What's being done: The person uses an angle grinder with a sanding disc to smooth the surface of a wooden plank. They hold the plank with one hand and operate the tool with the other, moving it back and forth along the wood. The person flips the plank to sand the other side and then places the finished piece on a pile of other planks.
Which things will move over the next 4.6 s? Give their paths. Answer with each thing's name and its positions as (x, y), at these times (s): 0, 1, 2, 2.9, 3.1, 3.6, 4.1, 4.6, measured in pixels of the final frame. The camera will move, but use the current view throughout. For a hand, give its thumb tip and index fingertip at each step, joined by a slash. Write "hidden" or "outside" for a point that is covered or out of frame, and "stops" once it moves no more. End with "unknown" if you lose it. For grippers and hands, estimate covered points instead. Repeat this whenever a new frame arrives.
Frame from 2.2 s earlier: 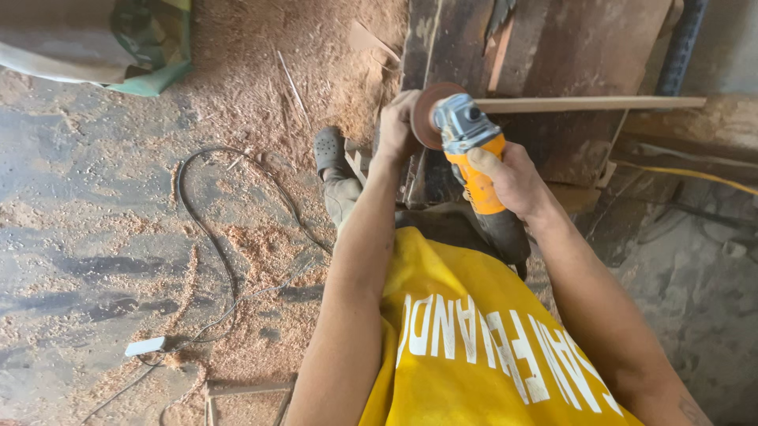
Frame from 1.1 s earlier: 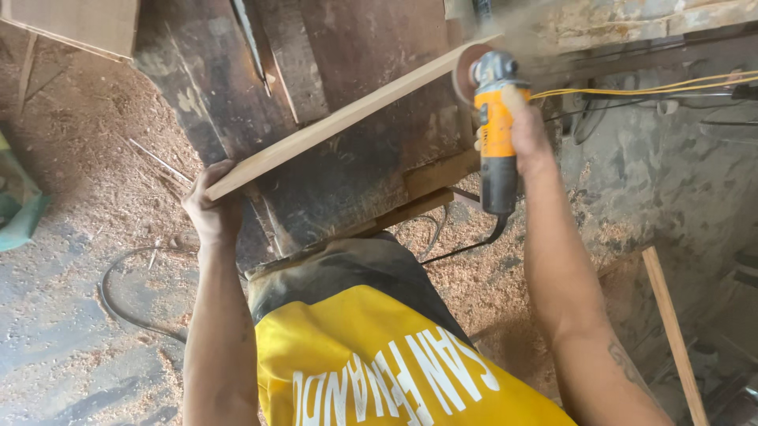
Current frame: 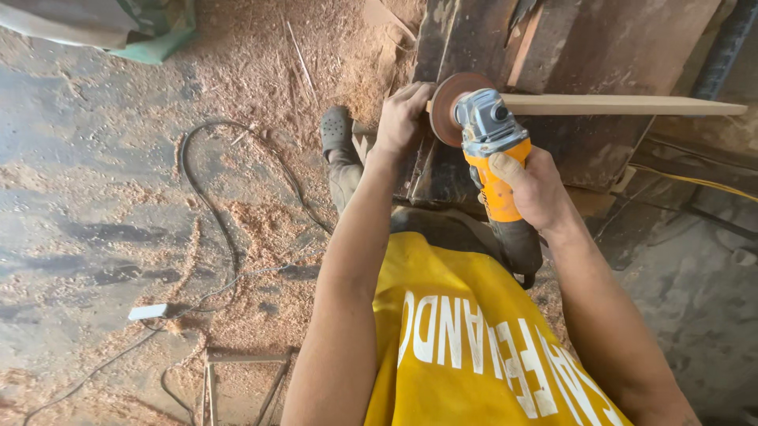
orange angle grinder: (495, 175) (661, 212) (582, 202) (451, 165) (458, 163) (567, 186) (668, 202) (608, 226)
pale wooden plank: (580, 105) (583, 122) (581, 100) (573, 93) (581, 95) (575, 103) (569, 115) (589, 126)
left hand: (432, 108)/(439, 91) (421, 106)/(424, 97) (420, 90)/(414, 83) (425, 93)/(426, 71) (423, 90)/(425, 74) (419, 90)/(421, 89) (408, 86)/(411, 82) (416, 100)/(426, 88)
right hand: (494, 156)/(476, 155) (700, 188)/(654, 188) (639, 186)/(589, 170) (452, 153)/(441, 141) (456, 154)/(448, 142) (602, 170)/(566, 159) (732, 199)/(674, 180) (664, 211)/(603, 200)

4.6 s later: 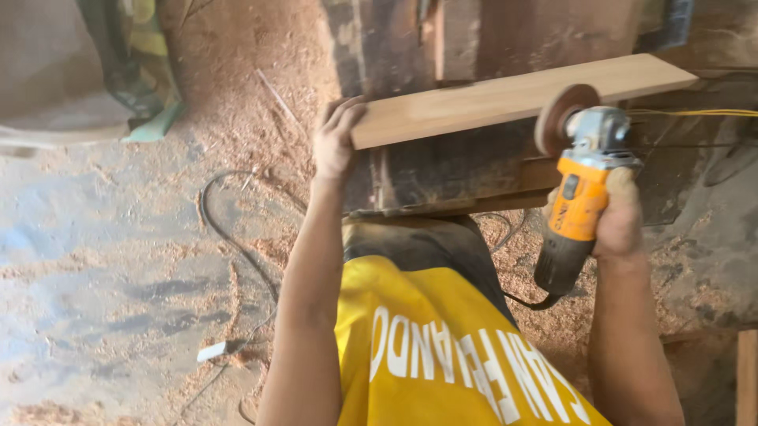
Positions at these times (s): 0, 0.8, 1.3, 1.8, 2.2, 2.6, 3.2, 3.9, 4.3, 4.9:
orange angle grinder: (580, 195) (416, 210) (494, 209) (634, 190) (632, 222) (599, 259) (579, 226) (545, 202) (551, 209) (516, 161)
pale wooden plank: (521, 99) (485, 98) (491, 102) (507, 114) (526, 116) (563, 122) (608, 123) (608, 123) (582, 154) (498, 100)
left hand: (356, 119)/(362, 105) (367, 123)/(369, 101) (361, 119)/(366, 103) (352, 118)/(361, 105) (356, 118)/(363, 106) (400, 140)/(411, 129) (522, 267)/(517, 233) (453, 139)/(456, 88) (410, 177)/(392, 112) (382, 224)/(324, 196)
right hand: (632, 167)/(571, 167) (412, 199)/(403, 199) (498, 182)/(481, 186) (672, 163)/(629, 165) (671, 207)/(641, 200) (603, 249)/(611, 235) (563, 234)/(574, 221) (530, 213)/(522, 199) (534, 218)/(529, 201) (496, 179)/(493, 171)

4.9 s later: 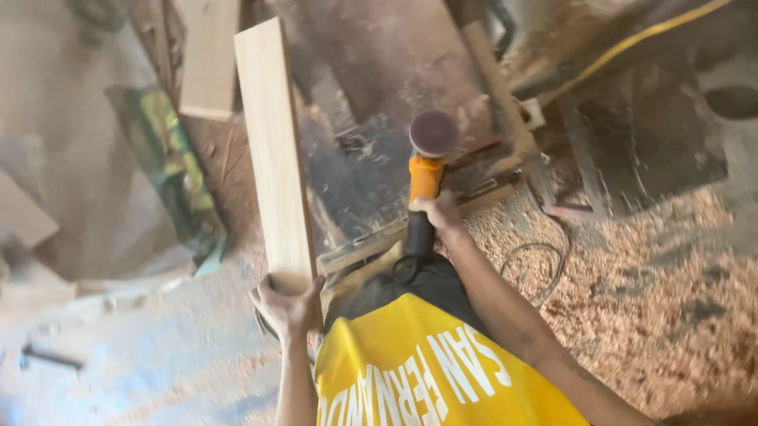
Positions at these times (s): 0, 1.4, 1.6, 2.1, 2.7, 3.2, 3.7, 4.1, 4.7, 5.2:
orange angle grinder: (425, 180) hidden hidden hidden hidden hidden hidden (621, 168) stops
pale wooden plank: (275, 160) (256, 309) (247, 308) (247, 306) (273, 321) (106, 338) (41, 337) (41, 337) hidden hidden
brown wooden plank with a dark knot: (211, 50) (211, 50) (211, 50) (211, 50) (211, 50) (211, 50) (211, 50) (211, 50) outside outside
left hand: (320, 280)/(267, 277) (351, 327)/(331, 345) (335, 322)/(341, 332) (327, 320)/(348, 317) (332, 341)/(320, 357) (193, 392)/outside (280, 293)/(257, 290) (336, 251)/(321, 244) (453, 124)/(390, 81) (388, 130)/(318, 104)
right hand: (414, 202)/(414, 197) (401, 162)/(423, 140) (403, 169)/(420, 145) (333, 292)/(331, 284) (314, 329)/(311, 323) (297, 335)/(297, 324) (343, 269)/(344, 262) (352, 234)/(358, 216) (501, 200)/(507, 191) (505, 257)/(506, 250)

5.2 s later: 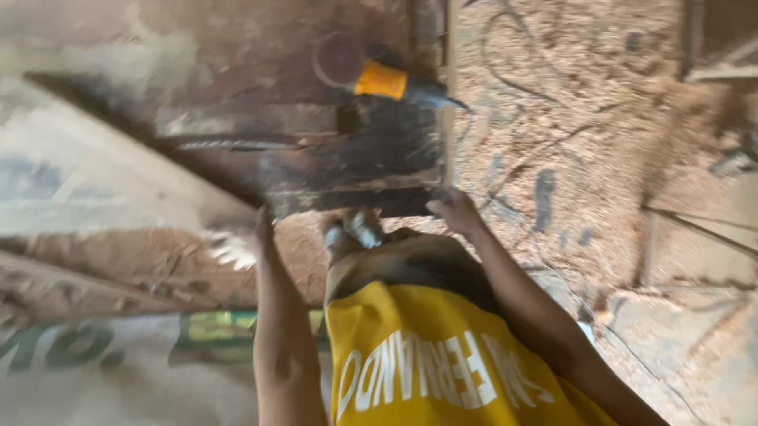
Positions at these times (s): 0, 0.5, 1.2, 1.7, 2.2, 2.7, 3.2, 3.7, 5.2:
orange angle grinder: (379, 80) (379, 80) (327, 98) (383, 77) (422, 141) (349, 174) (372, 151) (390, 147) (392, 146)
brown wooden plank with a dark knot: (124, 160) (156, 200) (235, 85) (271, 84) (307, 132) (253, 233) (253, 233) (253, 233) (282, 173)
left hand: (259, 206)/(195, 241) (238, 227)/(184, 218) (328, 239)/(275, 227) (338, 236)/(292, 218) (343, 229)/(302, 203) (429, 193)/(385, 172) (429, 183)/(398, 172) (445, 201)/(414, 171) (277, 225)/(256, 216)
right hand: (424, 209)/(428, 198) (395, 224)/(401, 211) (358, 146)/(360, 114) (406, 146)/(399, 130) (444, 177)/(433, 143) (375, 170)/(362, 136) (393, 117)/(390, 102) (413, 135)/(414, 98) (413, 139)/(408, 120)

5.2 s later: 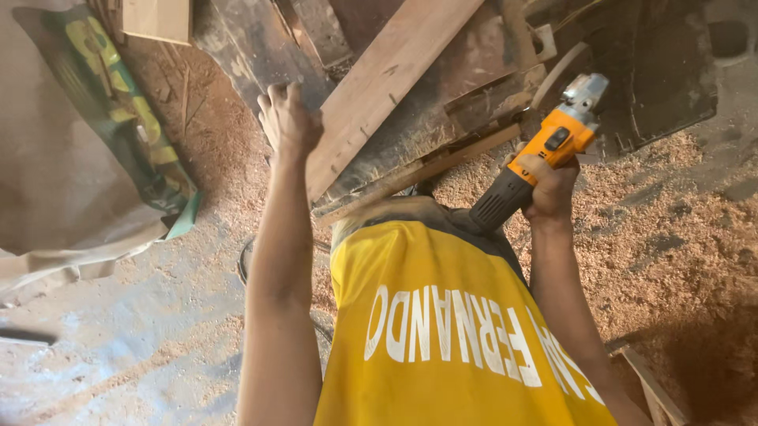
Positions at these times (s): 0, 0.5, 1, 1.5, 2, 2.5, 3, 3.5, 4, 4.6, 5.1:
orange angle grinder: (547, 148) (553, 148) (536, 133) (526, 132) (533, 137) (531, 138) (537, 139) (539, 132) (521, 106) (523, 102) (434, 83)
brown wooden plank with a dark knot: (385, 77) (379, 83) (349, 108) (372, 86) (383, 88) (394, 124) (382, 113) (383, 108) (377, 49) (361, 0) (347, 17)
left hand: (315, 115)/(301, 89) (349, 162)/(305, 123) (342, 209)/(320, 179) (319, 183)/(273, 154) (320, 182)/(299, 157) (355, 208)/(314, 166) (337, 189)/(283, 152) (281, 183)/(267, 181) (338, 151)/(296, 107) (329, 141)/(300, 82) (337, 125)/(310, 93)
right hand: (527, 156)/(534, 138) (534, 156)/(547, 131) (520, 143)/(528, 115) (507, 147)/(518, 119) (511, 148)/(526, 116) (514, 147)/(528, 119) (517, 152)/(531, 120) (517, 146)/(530, 112) (498, 122)/(514, 94) (495, 119)/(516, 94) (424, 106)/(446, 68)

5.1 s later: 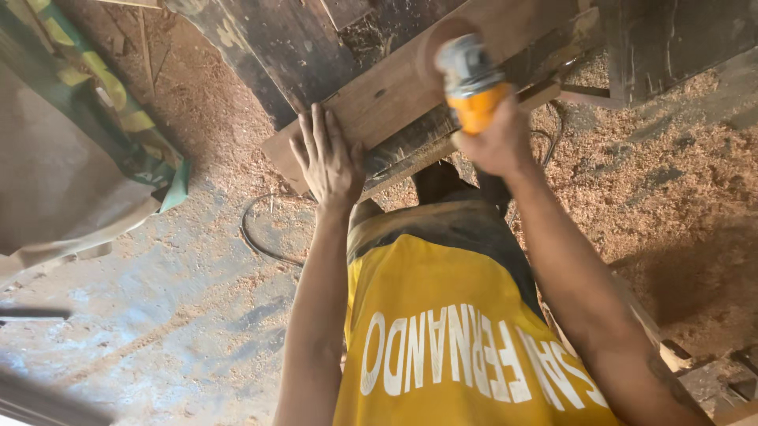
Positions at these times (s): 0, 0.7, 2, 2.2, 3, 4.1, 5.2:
orange angle grinder: (476, 104) (541, 40) (528, 48) (562, 39) (524, 37) (537, 16) outside
brown wooden plank with a dark knot: (409, 80) (416, 73) (416, 56) (418, 56) (421, 59) (417, 23) (429, 16)
right hand: (463, 129)/(490, 87) (523, 68)/(556, 31) (507, 76)/(555, 35) (535, 58)/(588, 15) (506, 69)/(551, 23) (515, 49)/(564, 3) (554, 23)/outside

